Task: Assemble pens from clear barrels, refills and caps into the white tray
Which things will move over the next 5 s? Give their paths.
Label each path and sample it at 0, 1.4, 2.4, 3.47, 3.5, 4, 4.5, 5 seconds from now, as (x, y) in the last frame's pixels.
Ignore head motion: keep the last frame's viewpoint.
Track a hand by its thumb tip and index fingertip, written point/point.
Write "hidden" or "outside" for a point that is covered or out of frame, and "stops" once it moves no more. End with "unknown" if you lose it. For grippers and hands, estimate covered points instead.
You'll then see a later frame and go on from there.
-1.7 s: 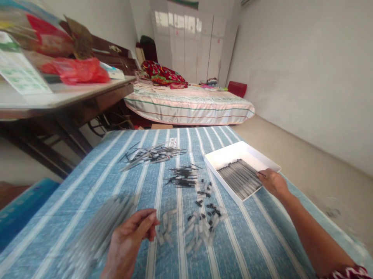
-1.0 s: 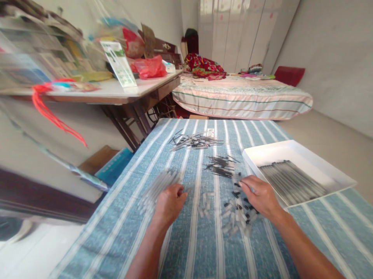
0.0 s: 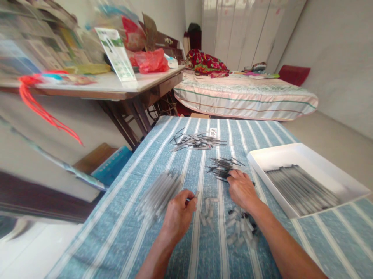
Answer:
clear pen barrel: (190, 201) (194, 209) (196, 208) (203, 217) (203, 217) (205, 217) stops
black ink refill: (222, 179) (210, 195) hidden hidden hidden hidden hidden hidden
small black pen plug: hidden hidden (246, 176) (220, 197) (220, 198) (218, 201) stops
left hand: (195, 200)/(196, 205) (204, 205)/(206, 209) (203, 201)/(203, 199) (214, 213)/(215, 213) (215, 214)/(215, 214) (216, 217)/(217, 216) (217, 216)/(217, 220) (216, 216)/(217, 222)
right hand: (232, 185)/(229, 187) (218, 190)/(220, 196) (248, 173)/(247, 175) (223, 200)/(222, 200) (222, 201)/(222, 201) (220, 205)/(218, 206) (220, 206)/(215, 206) (220, 207)/(218, 209)

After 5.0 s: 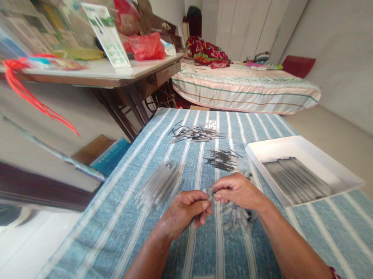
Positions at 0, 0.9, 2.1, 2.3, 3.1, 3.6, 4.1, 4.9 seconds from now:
clear pen barrel: (200, 208) (200, 205) (200, 205) (200, 204) (206, 196) (195, 196) (192, 194) (187, 188)
small black pen plug: (213, 192) (212, 190) (213, 189) (211, 190) (213, 184) (204, 176) (186, 170) (168, 172)
clear pen cap: hidden hidden hidden hidden hidden hidden (211, 188) (208, 199)
left hand: (212, 204)/(213, 210) (211, 207)/(211, 206) (212, 206)/(211, 206) (210, 205)/(209, 204) (211, 199)/(208, 200) (205, 190)/(203, 194) (195, 183)/(193, 189) (185, 180)/(184, 181)
right hand: (215, 196)/(213, 198) (210, 196)/(219, 202) (210, 194)/(218, 201) (210, 192)/(222, 201) (209, 184)/(220, 191) (224, 175)/(228, 181) (214, 192)/(214, 191) (212, 205)/(220, 214)

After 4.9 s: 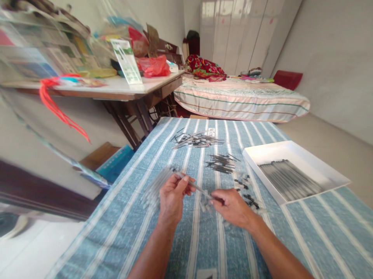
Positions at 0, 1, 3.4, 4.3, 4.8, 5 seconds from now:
clear pen barrel: (191, 184) (195, 185) (305, 165) (307, 171) stops
left hand: (189, 178)/(188, 179) (194, 181)/(193, 182) (211, 184)/(206, 187) (206, 188)/(205, 192) (186, 180)/(186, 182) (181, 183)/(182, 185)
right hand: (214, 202)/(221, 209) (211, 199)/(210, 204) (307, 173)/(307, 180) (312, 179)/(317, 188) (249, 183)/(249, 189) (238, 179)/(238, 185)

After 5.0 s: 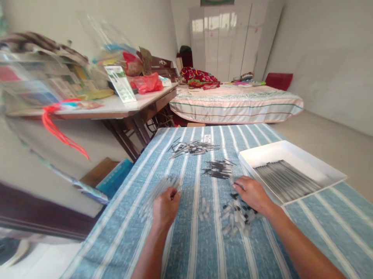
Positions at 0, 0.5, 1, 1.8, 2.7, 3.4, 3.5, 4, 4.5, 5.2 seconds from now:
clear pen barrel: hidden hidden (185, 200) (194, 199) (199, 205) (194, 204) (194, 205) (198, 207) (203, 208) (204, 211)
black ink refill: hidden hidden (221, 176) (216, 181) (213, 188) hidden hidden hidden hidden hidden
small black pen plug: hidden hidden hidden hidden hidden hidden (224, 196) (221, 199) (214, 195) (214, 199)
left hand: (178, 193)/(179, 195) (181, 198)/(181, 199) (189, 197)/(189, 200) (197, 196)/(199, 198) (203, 204)/(206, 207) (201, 196)/(203, 198) (200, 196)/(203, 197) (204, 199)/(206, 202) (209, 205)/(213, 198) (210, 208)/(215, 205)
right hand: (236, 185)/(237, 191) (231, 179)/(231, 181) (230, 180)/(228, 183) (228, 177)/(222, 180) (224, 179)/(218, 183) (221, 189)/(219, 194) (226, 198)/(229, 203) (224, 202)/(224, 207) (217, 197)/(214, 197) (215, 200)/(215, 203)

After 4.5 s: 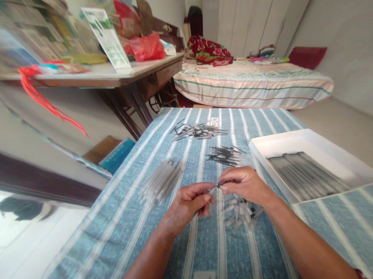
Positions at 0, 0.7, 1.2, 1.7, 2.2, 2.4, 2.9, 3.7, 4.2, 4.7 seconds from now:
clear pen barrel: (204, 198) (205, 201) (205, 202) (204, 202) (204, 200) (204, 200) (205, 196) (203, 189) (189, 188) (185, 181)
small black pen plug: (218, 186) (217, 190) (216, 191) (215, 189) (215, 188) (214, 190) (214, 187) (209, 179) (178, 166) (165, 169)
left hand: (212, 196)/(216, 189) (212, 199)/(218, 196) (214, 202)/(216, 201) (214, 202)/(214, 201) (214, 202)/(213, 200) (214, 203)/(214, 201) (212, 198)/(215, 200) (204, 194)/(200, 198) (193, 179)/(189, 183) (186, 176)/(182, 176)
right hand: (221, 188)/(218, 187) (218, 191)/(217, 193) (215, 189)/(221, 199) (213, 192)/(219, 197) (213, 190)/(224, 200) (213, 191)/(225, 200) (214, 187)/(228, 197) (214, 180)/(224, 193) (212, 197)/(217, 198) (212, 196)/(212, 198)

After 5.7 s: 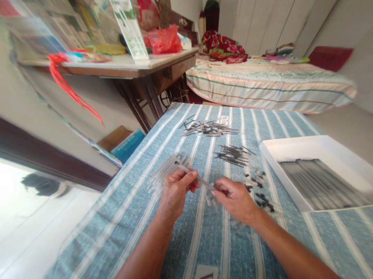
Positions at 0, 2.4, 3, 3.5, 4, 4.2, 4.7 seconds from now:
clear pen barrel: (195, 176) (343, 169) (341, 175) stops
left hand: (197, 172)/(197, 177) (218, 183)/(214, 186) (202, 176)/(202, 180) (188, 173)/(189, 172) (183, 177)/(183, 177) (184, 176)/(183, 178) (187, 177)/(187, 179)
right hand: (215, 193)/(217, 195) (346, 175)/(340, 180) (342, 172)/(337, 174) (237, 171)/(236, 176) (211, 186)/(213, 185) (208, 190)/(210, 188) (214, 187)/(217, 188)

